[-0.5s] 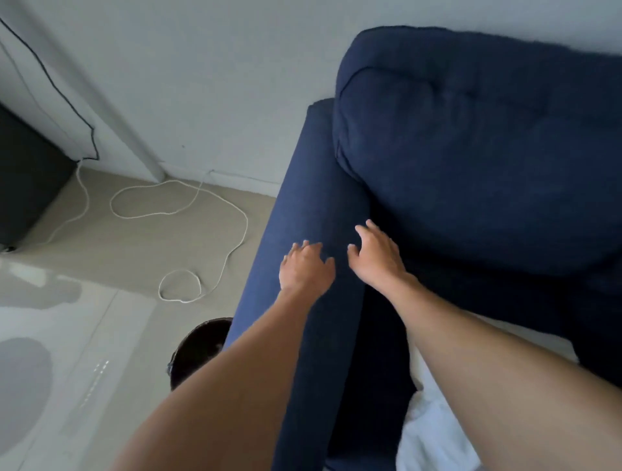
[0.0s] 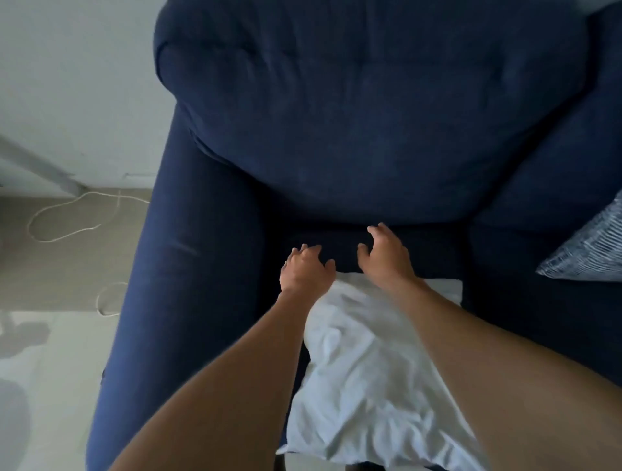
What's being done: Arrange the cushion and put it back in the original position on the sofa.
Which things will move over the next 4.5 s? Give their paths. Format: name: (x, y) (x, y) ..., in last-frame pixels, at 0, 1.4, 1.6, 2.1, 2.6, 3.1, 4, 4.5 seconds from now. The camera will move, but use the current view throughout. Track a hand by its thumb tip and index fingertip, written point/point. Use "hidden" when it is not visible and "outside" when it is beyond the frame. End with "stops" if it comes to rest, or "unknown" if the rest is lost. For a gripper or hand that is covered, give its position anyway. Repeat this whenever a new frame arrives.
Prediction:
white square cushion: (377, 369) (357, 325) (358, 274) (374, 221) (378, 212) (374, 212) stops
left hand: (331, 259)/(317, 244) (351, 293)/(317, 292) (349, 257)/(320, 262) (350, 230)/(326, 227) (353, 192)/(308, 140) (328, 157)/(334, 156) (360, 179)/(346, 154) (362, 204)/(343, 160)
right hand: (363, 243)/(372, 227) (412, 292)/(434, 290) (412, 257)/(438, 255) (423, 231)/(447, 229) (424, 184)/(447, 135) (447, 162)/(437, 155) (407, 172)/(419, 163) (396, 200)/(419, 164)

